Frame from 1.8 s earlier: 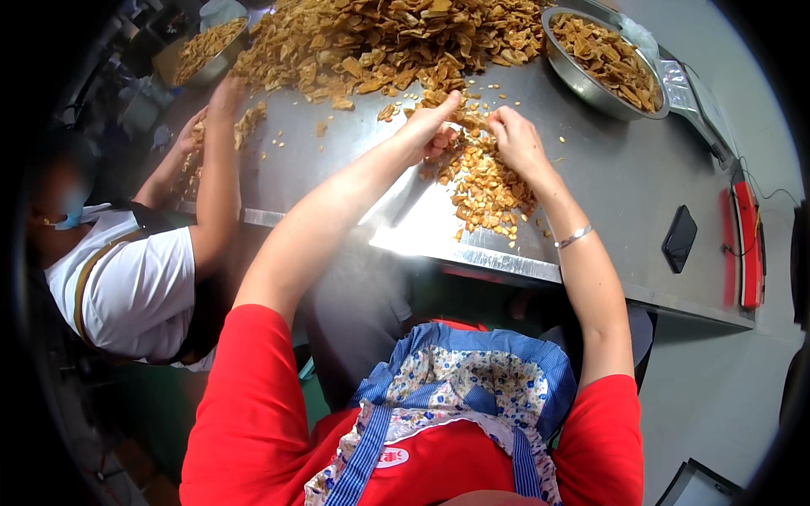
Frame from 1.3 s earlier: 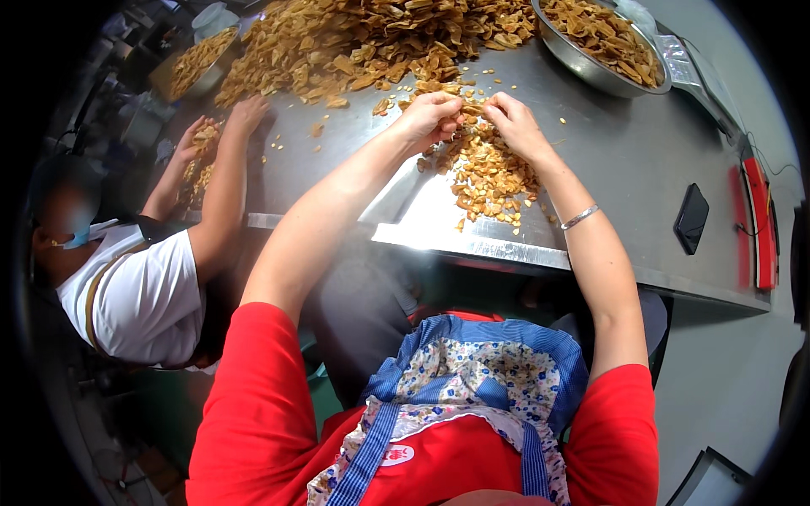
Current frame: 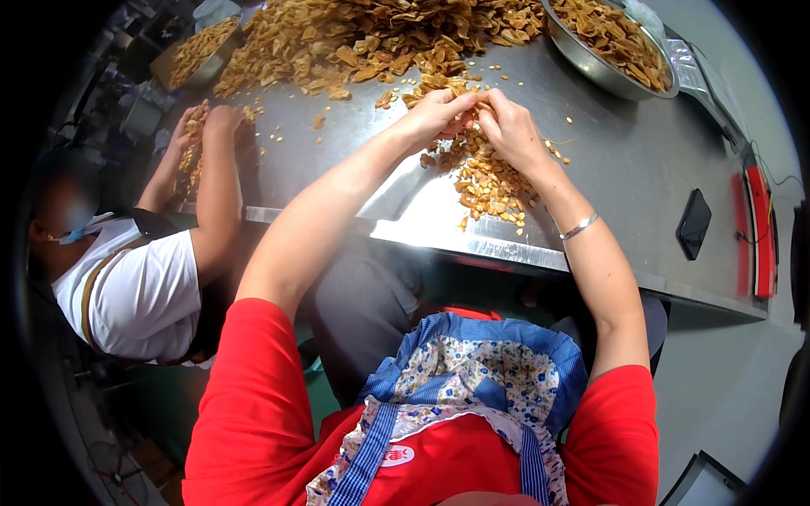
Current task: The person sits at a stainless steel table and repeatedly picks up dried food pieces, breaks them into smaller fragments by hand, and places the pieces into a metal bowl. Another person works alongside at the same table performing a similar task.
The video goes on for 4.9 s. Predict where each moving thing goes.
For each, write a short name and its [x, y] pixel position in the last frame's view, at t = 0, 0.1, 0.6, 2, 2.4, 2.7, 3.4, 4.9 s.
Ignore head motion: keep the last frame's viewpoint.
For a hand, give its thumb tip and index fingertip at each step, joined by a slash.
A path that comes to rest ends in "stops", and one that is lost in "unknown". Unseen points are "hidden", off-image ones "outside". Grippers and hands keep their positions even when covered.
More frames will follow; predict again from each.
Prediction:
handful of golden dried food slices: [476, 104] [479, 109] [476, 113] [476, 102] [475, 99] [475, 98] [455, 105] [452, 124]
left hand: [477, 91]/[470, 117] [477, 98]/[472, 116] [468, 113]/[473, 120] [467, 97]/[467, 108] [468, 97]/[472, 104] [478, 101]/[479, 104] [450, 102]/[448, 102] [460, 107]/[461, 114]
right hand: [485, 110]/[486, 106] [486, 112]/[482, 108] [492, 110]/[482, 112] [488, 103]/[495, 95] [476, 105]/[477, 111] [476, 106]/[477, 108] [480, 116]/[479, 107] [504, 93]/[499, 90]

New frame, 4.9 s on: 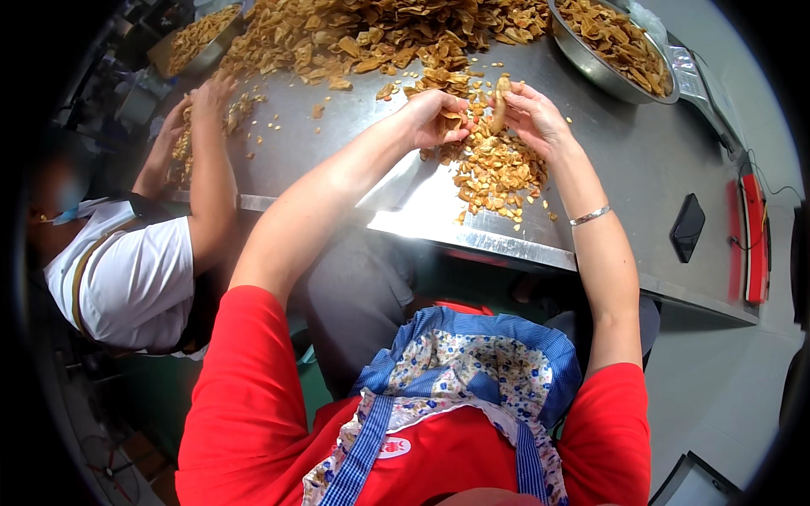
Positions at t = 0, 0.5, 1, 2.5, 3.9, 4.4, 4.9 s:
handful of golden dried food slices: [453, 118] [449, 102] [393, 117] [429, 83] [425, 105] [420, 103] [395, 86]
golden dried food slice: hidden hidden [448, 77] [455, 87] [450, 88] [450, 94] hidden
left hand: [462, 102]/[463, 108] [458, 82]/[463, 82] [406, 87]/[399, 97] [450, 84]/[453, 81] [453, 94]/[453, 94] [450, 92]/[449, 94] [399, 63]/[403, 59]
right hand: [507, 90]/[501, 86] [514, 83]/[510, 85] [462, 89]/[467, 75] [465, 79]/[460, 96] [467, 84]/[479, 81] [457, 92]/[465, 95] [507, 89]/[501, 93]

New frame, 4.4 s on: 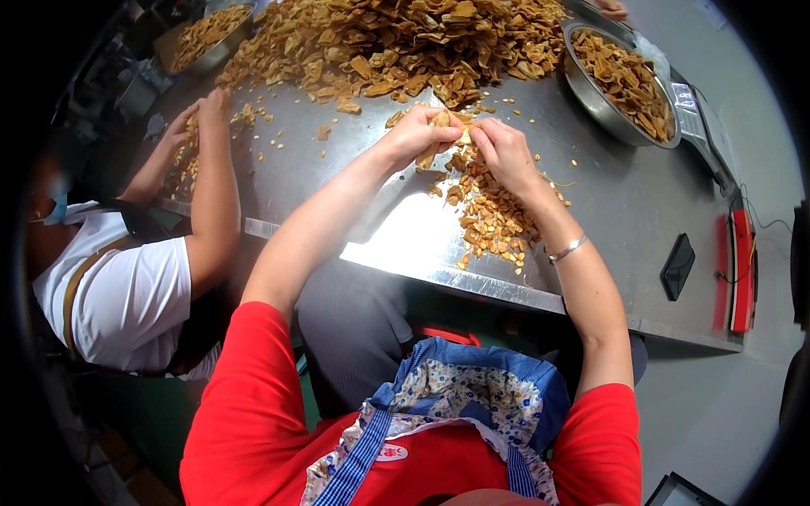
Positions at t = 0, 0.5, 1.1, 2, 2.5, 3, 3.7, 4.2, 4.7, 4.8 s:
handful of golden dried food slices: [433, 139] [407, 117] [408, 127] [417, 111] [411, 125] [381, 109] [420, 110] [431, 115] [426, 131] [429, 132]
golden dried food slice: hidden [464, 124] [463, 124] [453, 108] [442, 94] [484, 91] [464, 96] [464, 110] [451, 105] [451, 111]
left hand: [464, 131]/[462, 132] [414, 94]/[417, 89] [426, 88]/[428, 98] [439, 100]/[433, 96] [427, 95]/[426, 85] [391, 80]/[390, 78] [449, 116]/[439, 110] [452, 115]/[449, 113] [436, 98]/[440, 102] [438, 100]/[437, 105]
right hand: [471, 132]/[478, 135] [520, 132]/[513, 134] [478, 133]/[487, 123] [472, 120]/[478, 123] [455, 101]/[457, 101] [493, 81]/[482, 84] [465, 98]/[467, 101] [477, 108]/[464, 119] [465, 122]/[461, 123] [467, 119]/[477, 121]

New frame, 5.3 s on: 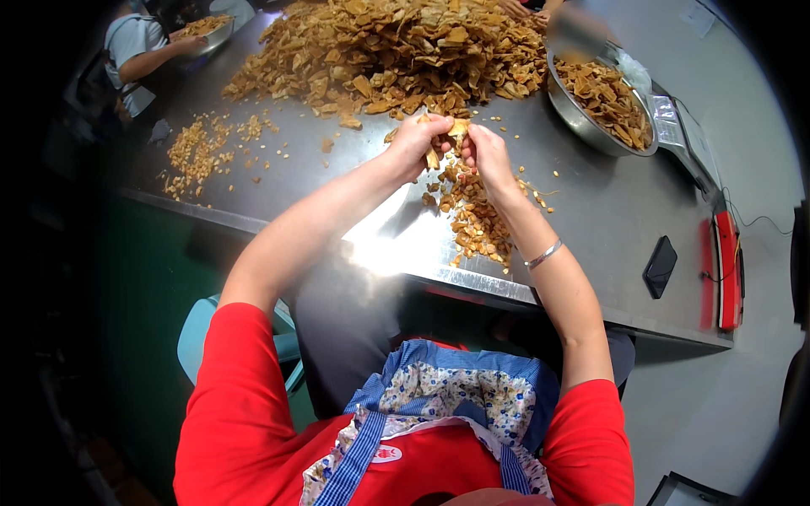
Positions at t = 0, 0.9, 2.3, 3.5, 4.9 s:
handful of golden dried food slices: [442, 139] [487, 186] [463, 212] [519, 130] hidden
left hand: [451, 118]/[453, 123] [481, 177]/[484, 186] [473, 220]/[469, 209] [523, 114]/[527, 119] [586, 66]/[586, 71]
right hand: [471, 124]/[464, 143] [499, 201]/[497, 212] [482, 221]/[471, 229] [483, 196]/[482, 190] [621, 106]/[622, 96]

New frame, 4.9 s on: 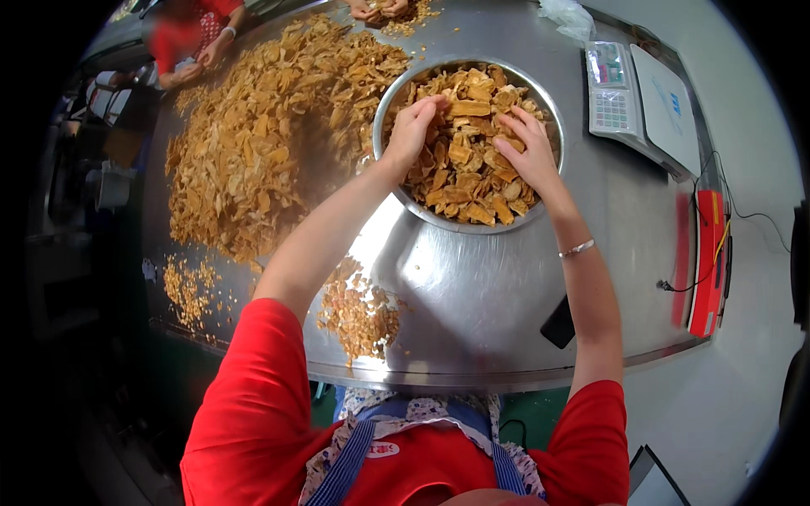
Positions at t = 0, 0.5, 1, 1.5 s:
metal bowl of dried food slices: [470, 144] [474, 143] [470, 143] [438, 218]
left hand: [434, 105]/[445, 99] [387, 206]/[378, 198] [414, 186]/[414, 174] [373, 278]/[369, 251]
right hand: [502, 139]/[507, 114] [550, 177]/[550, 178] [542, 182]/[539, 180] [527, 273]/[528, 263]

